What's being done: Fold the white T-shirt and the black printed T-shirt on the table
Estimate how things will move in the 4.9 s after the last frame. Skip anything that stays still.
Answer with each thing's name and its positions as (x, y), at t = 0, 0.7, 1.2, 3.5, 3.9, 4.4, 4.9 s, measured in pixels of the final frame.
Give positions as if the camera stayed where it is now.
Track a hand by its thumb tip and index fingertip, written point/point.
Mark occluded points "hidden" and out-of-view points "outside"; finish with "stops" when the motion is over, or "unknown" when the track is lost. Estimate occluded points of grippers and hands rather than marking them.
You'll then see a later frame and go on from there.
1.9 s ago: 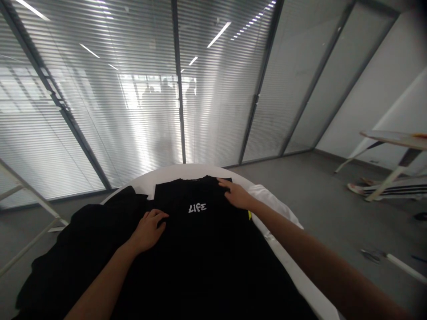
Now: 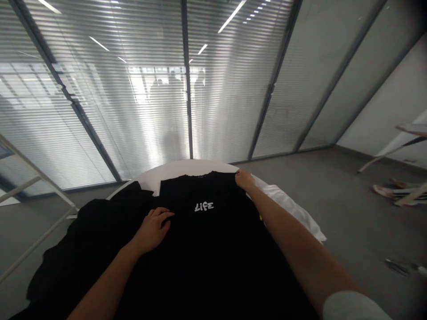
black printed T-shirt: (204, 249) (205, 253) (205, 254) (186, 252) (179, 257) (168, 261) (165, 278)
left hand: (169, 221)/(175, 215) (168, 221)/(175, 215) (168, 221)/(174, 216) (184, 180)/(182, 185) (182, 176)/(184, 180) unknown
right hand: (237, 174)/(237, 173) (238, 187)/(241, 185) (240, 193)/(240, 188) (210, 220)/(211, 223) (212, 245)/(208, 237) outside/(190, 315) outside

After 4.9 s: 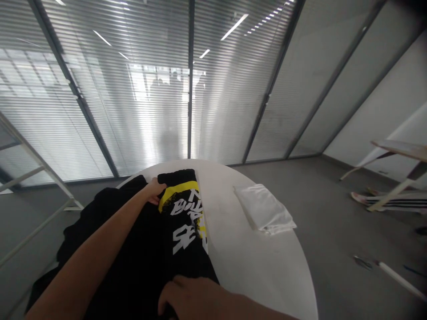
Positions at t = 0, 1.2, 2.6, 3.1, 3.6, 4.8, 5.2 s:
black printed T-shirt: (170, 249) (168, 279) (171, 266) (170, 263) (175, 253) (183, 242) (183, 238)
right hand: outside/(156, 313) (209, 267)/(205, 257) unknown

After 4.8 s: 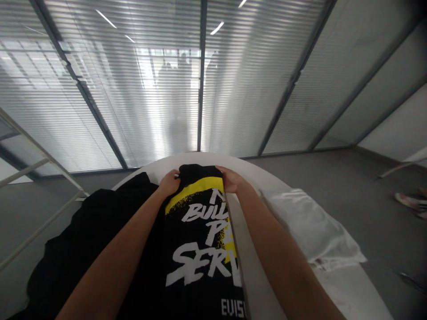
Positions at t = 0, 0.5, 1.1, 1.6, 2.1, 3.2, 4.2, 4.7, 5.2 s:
black printed T-shirt: (193, 262) (194, 261) (194, 260) (194, 261) (193, 261) (193, 260) (192, 271) (195, 267) (196, 268)
left hand: (179, 180)/(181, 175) (179, 174)/(178, 175) (182, 170)/(186, 170) (185, 176)/(187, 164) (183, 174)/(183, 170) (181, 170)/(182, 164) unknown
right hand: (213, 168)/(209, 173) (216, 165)/(216, 161) (219, 152)/(222, 152) (221, 156)/(224, 154) (222, 162)/(221, 155) (226, 163)/(221, 153) (222, 195)/(229, 206) (227, 189)/(228, 196) (217, 204)/(225, 200)

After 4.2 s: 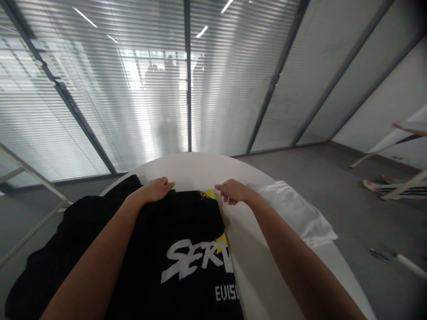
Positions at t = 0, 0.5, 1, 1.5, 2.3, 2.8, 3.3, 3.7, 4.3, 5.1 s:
black printed T-shirt: (187, 267) (190, 263) (190, 262) (190, 262) (190, 262) (191, 261) (206, 249) stops
right hand: (212, 191)/(220, 201) (217, 186)/(218, 192) (208, 199)/(216, 195) (213, 220)/(202, 214) (207, 190)/(210, 182) (214, 195)/(222, 199) (222, 180)/(223, 178) (225, 182)/(225, 179) (213, 186)/(215, 175) (218, 183)/(220, 178)

